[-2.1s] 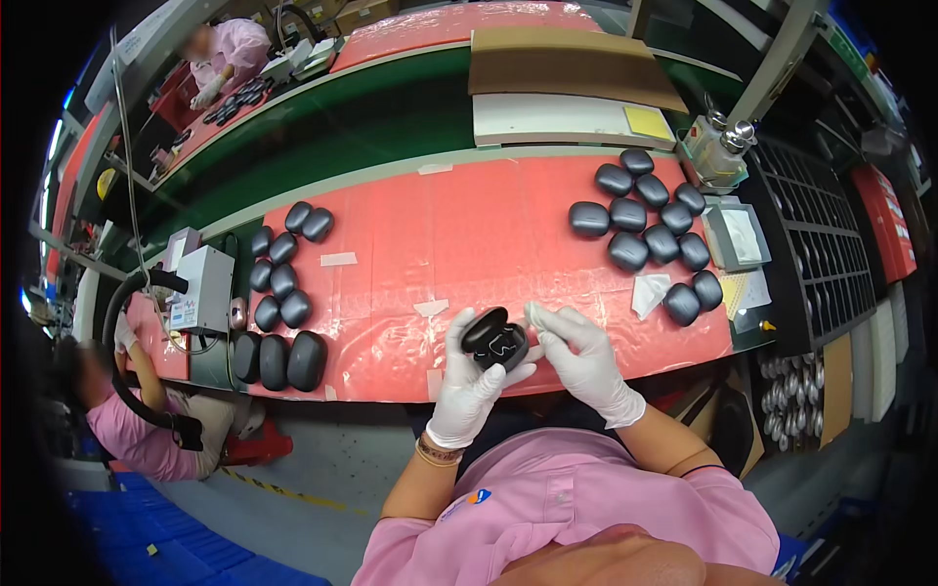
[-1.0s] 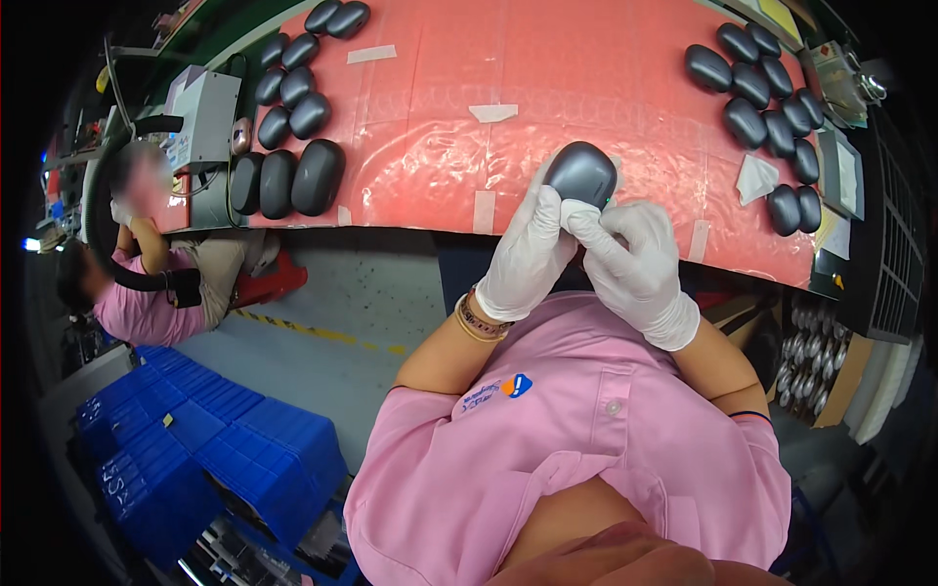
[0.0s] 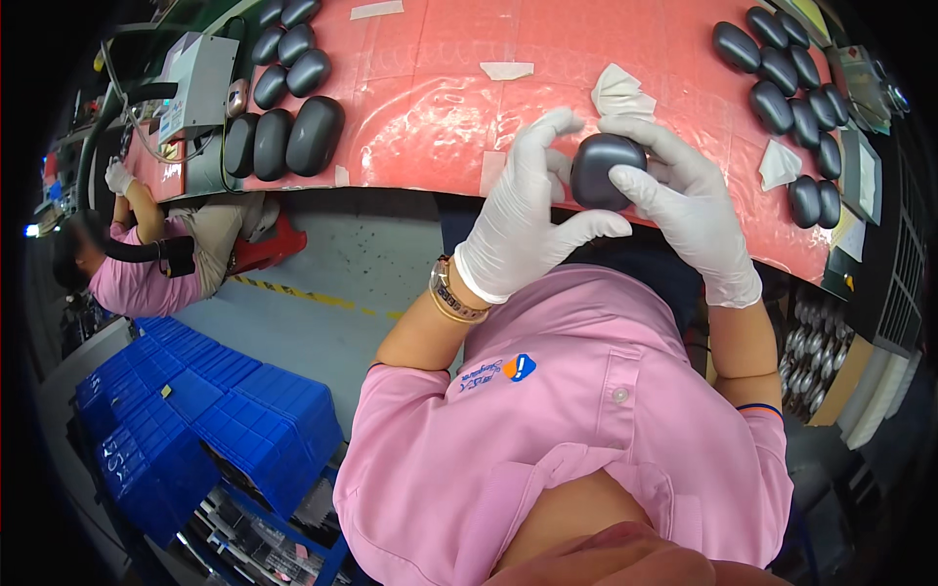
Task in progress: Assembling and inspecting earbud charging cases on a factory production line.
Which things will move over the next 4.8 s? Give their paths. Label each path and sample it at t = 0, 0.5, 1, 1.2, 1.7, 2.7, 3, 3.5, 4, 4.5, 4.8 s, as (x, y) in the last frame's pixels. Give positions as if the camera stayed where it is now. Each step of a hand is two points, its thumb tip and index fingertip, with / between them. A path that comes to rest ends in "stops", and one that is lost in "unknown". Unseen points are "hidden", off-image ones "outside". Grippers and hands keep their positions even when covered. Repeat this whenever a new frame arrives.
dark grey earbud charging case: (607, 171) (610, 171) (700, 109) (706, 100) (739, 112) stops
dark grey earbud charging case: hidden hidden outside outside (640, 185) (512, 256) (287, 252) (220, 239) (385, 203) (579, 150) (576, 156)
white cleaning cloth: (621, 94) (621, 94) (621, 94) (621, 94) (621, 94) (621, 94) (621, 94) (621, 94) (619, 101) (586, 129) (580, 131)
left hand: (608, 220)/(573, 125) (601, 203)/(597, 144) outside outside (632, 218)/(663, 140) (506, 300)/(484, 177) (296, 251)/(278, 243) (222, 232)/(224, 224) (385, 243)/(388, 150) (581, 165)/(594, 138) (580, 179)/(581, 133)
right hand: (613, 179)/(603, 133) (621, 190)/(615, 144) (695, 139)/(707, 92) (712, 131)/(711, 90) (681, 137)/(604, 113) (506, 188)/(511, 179) (627, 154)/(608, 126) (638, 149)/(623, 125) (640, 105)/(615, 82) (630, 143)/(589, 113) (600, 147)/(590, 126)

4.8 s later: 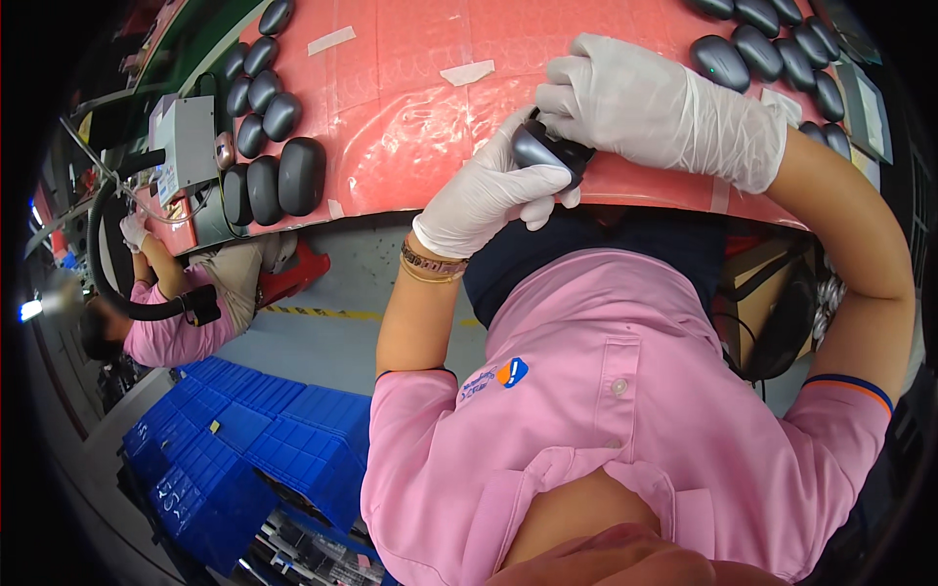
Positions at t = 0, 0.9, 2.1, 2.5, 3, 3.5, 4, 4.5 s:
dark grey earbud charging case: (551, 149) (546, 154) (591, 166) (585, 170) (572, 155) (586, 175) (576, 152) (542, 104)
white cleaning cloth: (553, 121) (539, 131) (606, 122) (568, 130) (607, 113) (559, 138) (613, 105) (626, 57)
left hand: (561, 172)/(559, 120) (559, 186)/(561, 127) (620, 221)/(577, 122) (615, 212)/(571, 118) (601, 201)/(574, 127) (619, 215)/(576, 125) (608, 198)/(556, 115) (602, 131)/(525, 72)
right hand: (580, 132)/(565, 112) (591, 156)/(544, 122) (618, 136)/(606, 114) (572, 136)/(570, 127) (610, 105)/(602, 101) (577, 147)/(572, 133) (609, 102)/(604, 89) (625, 126)/(603, 86)

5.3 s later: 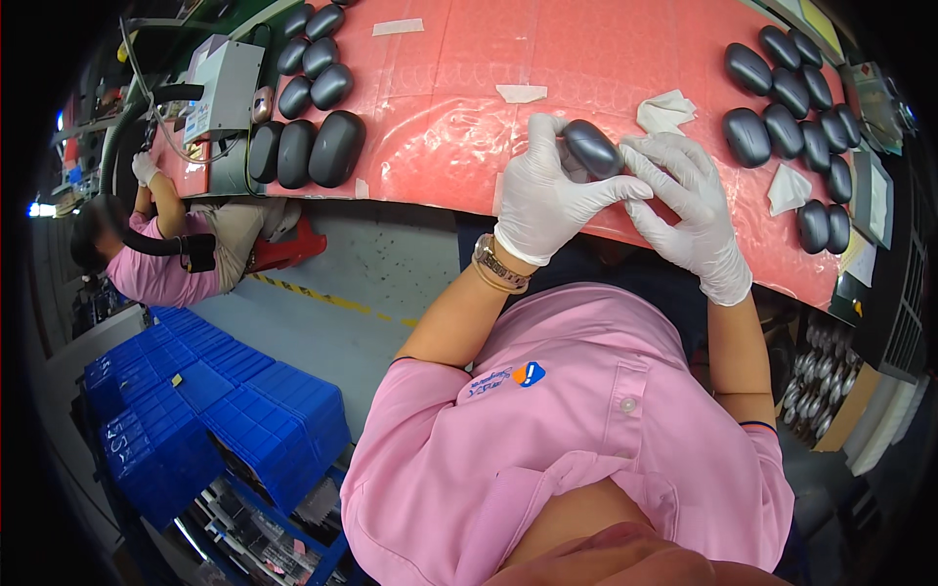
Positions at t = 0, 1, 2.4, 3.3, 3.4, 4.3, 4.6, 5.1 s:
dark grey earbud charging case: (591, 149) (574, 129) (582, 163) (578, 179) (575, 177) (587, 168) (581, 170) (581, 173)
white cleaning cloth: (665, 113) (665, 113) (665, 113) (665, 113) (663, 116) (574, 184) (592, 169) (631, 173)
left hand: (634, 187)/(578, 143) (588, 164)/(565, 108) (582, 179)/(578, 128) (597, 229)/(558, 112) (597, 228)/(557, 113) (593, 209)/(567, 126) (595, 210)/(574, 126) (595, 224)/(570, 125)
right hand: (641, 199)/(626, 149) (611, 171)/(615, 113) (620, 181)/(611, 138) (676, 129)/(665, 95) (676, 134)/(658, 102) (609, 222)/(573, 182) (612, 212)/(589, 169) (668, 202)/(636, 163)

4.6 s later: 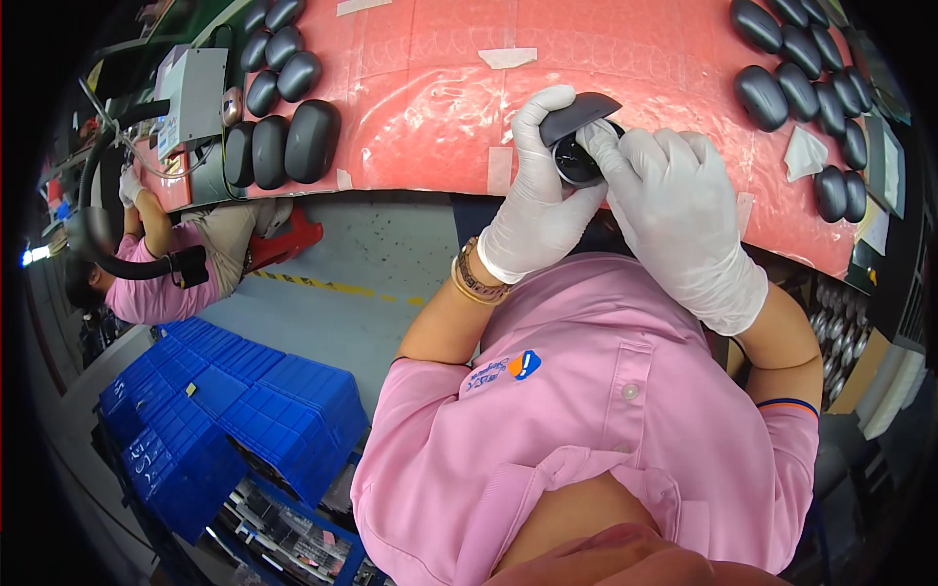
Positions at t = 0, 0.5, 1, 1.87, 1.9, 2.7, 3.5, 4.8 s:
dark grey earbud charging case: (582, 139) (581, 142) (590, 141) (591, 144) (594, 143) (593, 148) (603, 158) (593, 140)
white cleaning cloth: (594, 136) (637, 139) (581, 148) (591, 150) (587, 156) (619, 142) (637, 159) (587, 186)
left hand: (599, 182)/(570, 91) (601, 196)/(566, 90) (606, 195)/(575, 93) (604, 193)/(574, 97) (604, 193)/(577, 98) (610, 200)/(582, 101) (610, 199)/(595, 115) (627, 184)/(570, 92)
right hand: (620, 184)/(591, 138) (681, 171)/(645, 130) (622, 189)/(582, 141) (623, 191)/(584, 143) (620, 190)/(579, 141) (661, 179)/(622, 137) (659, 167)/(636, 159) (625, 226)/(589, 187)

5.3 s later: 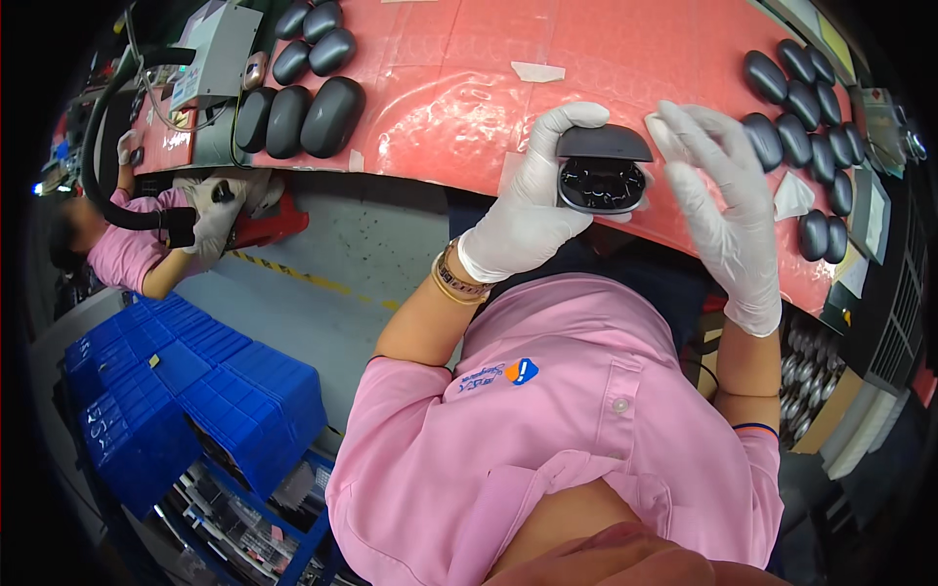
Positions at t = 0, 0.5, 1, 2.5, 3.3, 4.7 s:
dark grey earbud charging case: (602, 168) (663, 71) (675, 63) (648, 105) (582, 129) (577, 140)
dark grey earbud charging case: hidden hidden outside (430, 3) stops
white cleaning cloth: (664, 136) (676, 149) (676, 149) (676, 149) (686, 140) (789, 86)
left hand: (607, 217)/(596, 107) outside outside (607, 167)/(561, 28) (613, 171)/(571, 81) (610, 187)/(569, 94)
right hand: (671, 166)/(661, 112) (697, 72)/(678, 44) (704, 58)/(682, 40) (689, 89)/(663, 65) (729, 150)/(731, 136) (801, 113)/(794, 101)

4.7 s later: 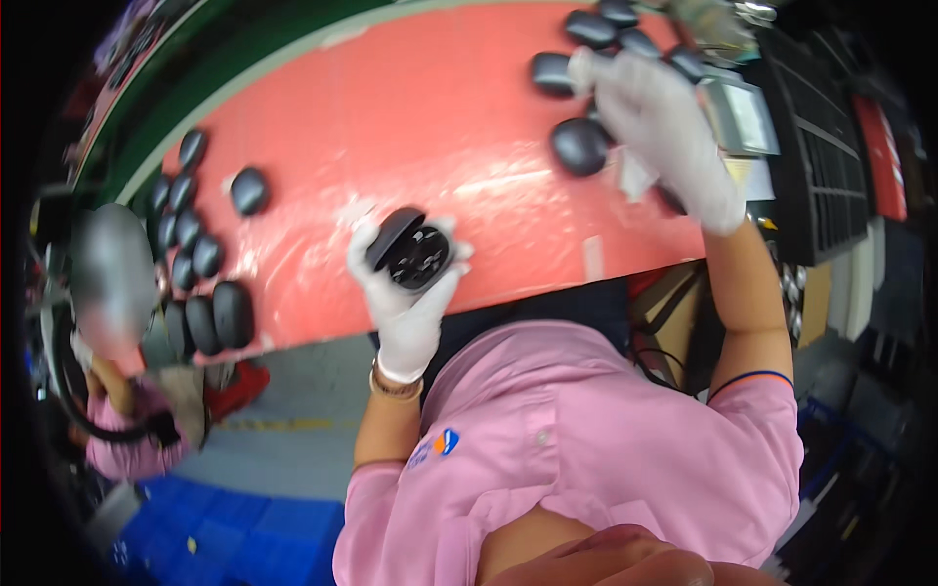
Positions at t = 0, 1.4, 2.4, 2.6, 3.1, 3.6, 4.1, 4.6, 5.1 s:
dark grey earbud charging case: (410, 251) (439, 234) (449, 239) (454, 242) (446, 243) (449, 242) (477, 251) (444, 254) (447, 249)
white cleaning cloth: (585, 69) (446, 230) (472, 234) (482, 237) (457, 254) (512, 216) (480, 210) (446, 177) (450, 172)
left hand: (459, 271)/(385, 215) (459, 265)/(409, 211) (454, 270)/(423, 217) (451, 278)/(437, 224) (467, 301)/(420, 210) (455, 271)/(431, 206) (491, 285)/(454, 220) (464, 280)/(401, 231) (452, 272)/(437, 234)
right hand: (613, 84)/(602, 76) (484, 251)/(439, 226) (505, 234)/(477, 222) (504, 236)/(484, 229) (502, 274)/(451, 251) (522, 228)/(499, 195) (511, 243)/(467, 209) (483, 213)/(448, 182) (477, 276)/(451, 219)

